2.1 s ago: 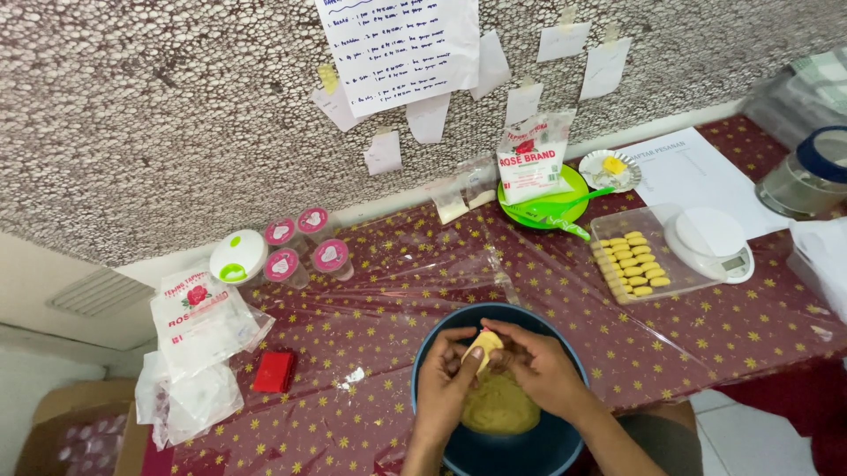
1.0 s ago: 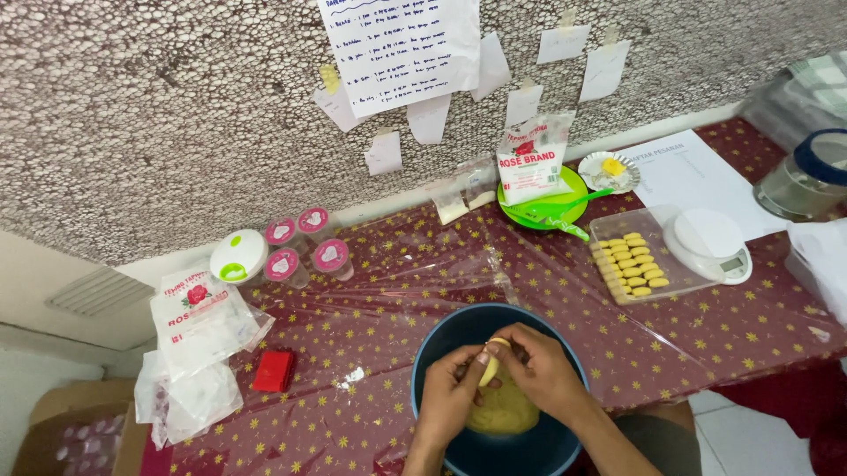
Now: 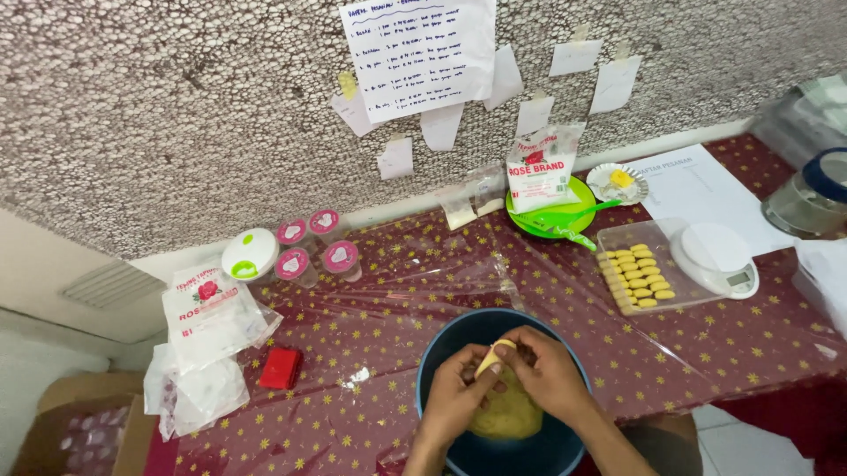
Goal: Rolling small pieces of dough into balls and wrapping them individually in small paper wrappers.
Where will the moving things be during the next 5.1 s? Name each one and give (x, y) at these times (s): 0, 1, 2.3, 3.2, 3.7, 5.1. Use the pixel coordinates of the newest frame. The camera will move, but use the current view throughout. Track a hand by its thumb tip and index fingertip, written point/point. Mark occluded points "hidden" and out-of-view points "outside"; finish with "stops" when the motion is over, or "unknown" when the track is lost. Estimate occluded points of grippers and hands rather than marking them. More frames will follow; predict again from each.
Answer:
small piece of yellow dough: (494, 354) (489, 370) (488, 375) (491, 361) (492, 352) (499, 338)
small flat pink shaping tool: hidden hidden hidden (476, 404) (482, 396) (483, 373)
left hand: (500, 363)/(500, 361) (505, 367)/(499, 378) (486, 346)/(494, 365) (486, 351)/(499, 338) (483, 349)/(492, 329) (488, 368)/(490, 327)
right hand: (499, 346)/(496, 351) (500, 351)/(497, 363) (491, 363)/(485, 358) (495, 363)/(487, 342) (496, 357)/(488, 330) (496, 353)/(499, 316)

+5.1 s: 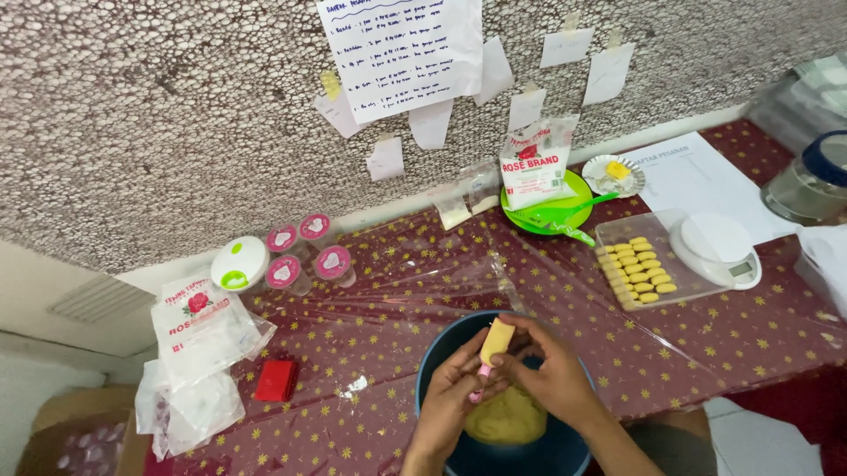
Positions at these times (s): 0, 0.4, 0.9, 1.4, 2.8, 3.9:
small flat pink shaping tool: (482, 378) (478, 381) (478, 384) (484, 367) (492, 374) (484, 356)
left hand: (487, 373)/(488, 330) (479, 357)/(487, 332) (479, 355)/(487, 335) (486, 364)/(488, 329) (495, 370)/(497, 332) (485, 353)/(489, 330)

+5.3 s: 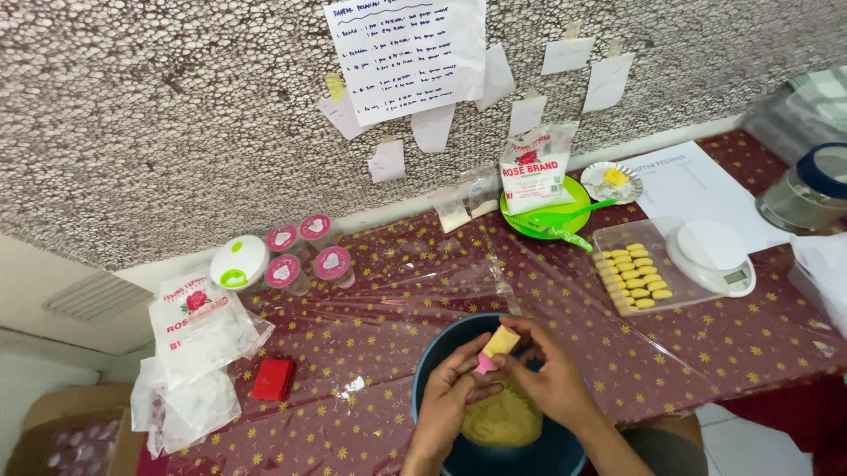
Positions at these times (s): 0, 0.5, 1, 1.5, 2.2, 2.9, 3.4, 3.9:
right hand: (498, 356)/(500, 319) (494, 353)/(502, 327) (500, 348)/(502, 324) (495, 359)/(497, 320) (498, 353)/(500, 327) (502, 345)/(503, 343) (501, 351)/(494, 329) (499, 359)/(490, 324)

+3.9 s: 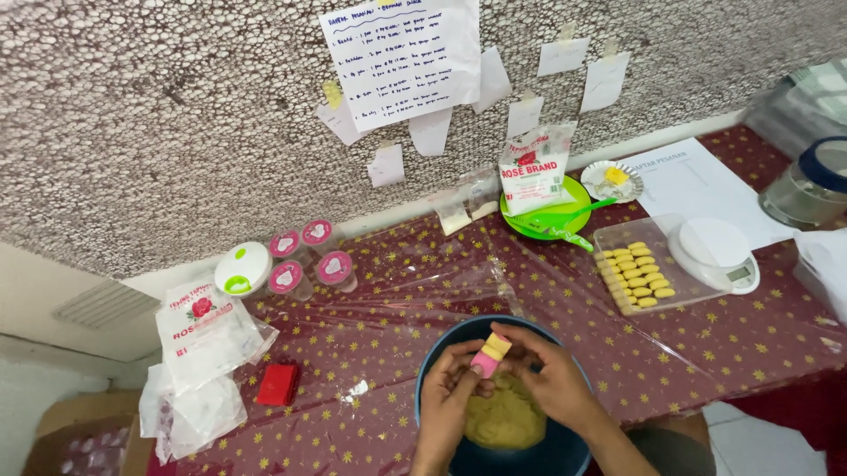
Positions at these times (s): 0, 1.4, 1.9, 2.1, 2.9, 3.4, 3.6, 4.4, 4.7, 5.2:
small piece of yellow dough: (496, 346) (505, 348) (506, 357) (509, 358) (501, 349) (508, 358) (495, 347) stops
right hand: (500, 363)/(491, 328) (503, 351)/(495, 334) (504, 347)/(498, 340) (505, 346)/(503, 344) (506, 350)/(498, 340) (508, 348)/(505, 351) (506, 351)/(493, 338) stops

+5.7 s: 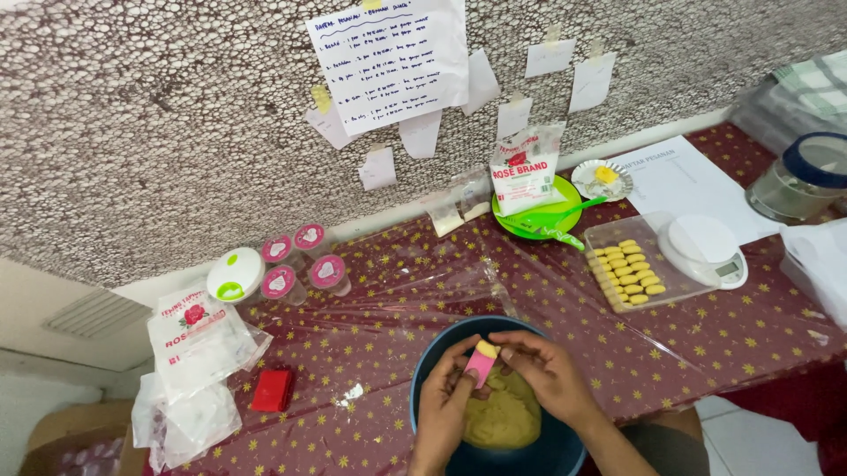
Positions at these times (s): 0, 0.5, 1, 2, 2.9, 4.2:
small piece of yellow dough: (487, 349) (493, 355) (501, 376) (483, 346) (486, 354) (487, 346)
left hand: (474, 367)/(479, 337) (474, 371)/(480, 351) (477, 385)/(491, 369) (470, 365)/(473, 336) (481, 370)/(489, 348) (475, 368)/(479, 346)
right hand: (503, 350)/(488, 338) (505, 346)/(494, 349) (497, 361)/(501, 365) (491, 363)/(490, 348) (491, 363)/(486, 350) (498, 357)/(484, 335)

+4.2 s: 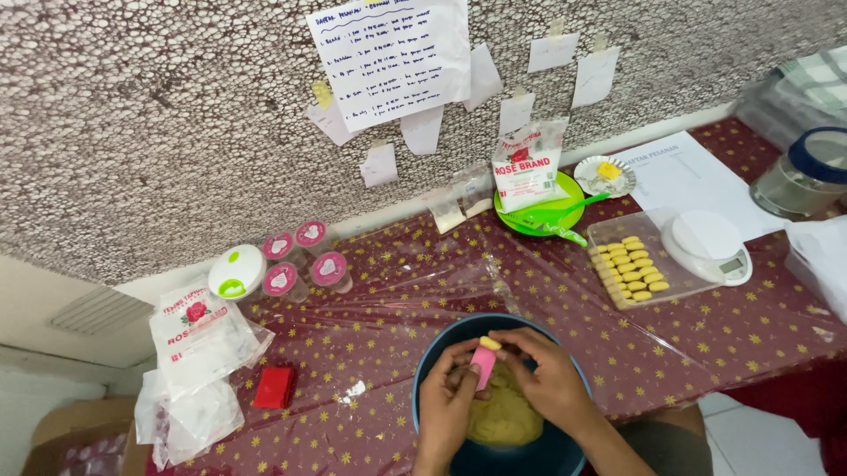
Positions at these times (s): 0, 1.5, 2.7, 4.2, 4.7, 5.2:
small piece of yellow dough: (490, 344) (654, 233) (648, 237) stops
small flat pink shaping tool: (482, 366) (475, 359) (450, 353) (459, 359) (467, 357) (456, 348)
small piece of yellow dough: hidden hidden hidden hidden (498, 383) (507, 344)
left hand: (477, 366)/(481, 344) (468, 360)/(470, 340) (442, 354)/(437, 332) (450, 359)/(454, 338) (465, 350)/(470, 341) (460, 353)/(463, 341)
right hand: (500, 354)/(486, 333) (664, 239)/(652, 231) (554, 314)/(544, 305) (497, 407)/(482, 380) (496, 382)/(497, 384) (504, 346)/(502, 338)

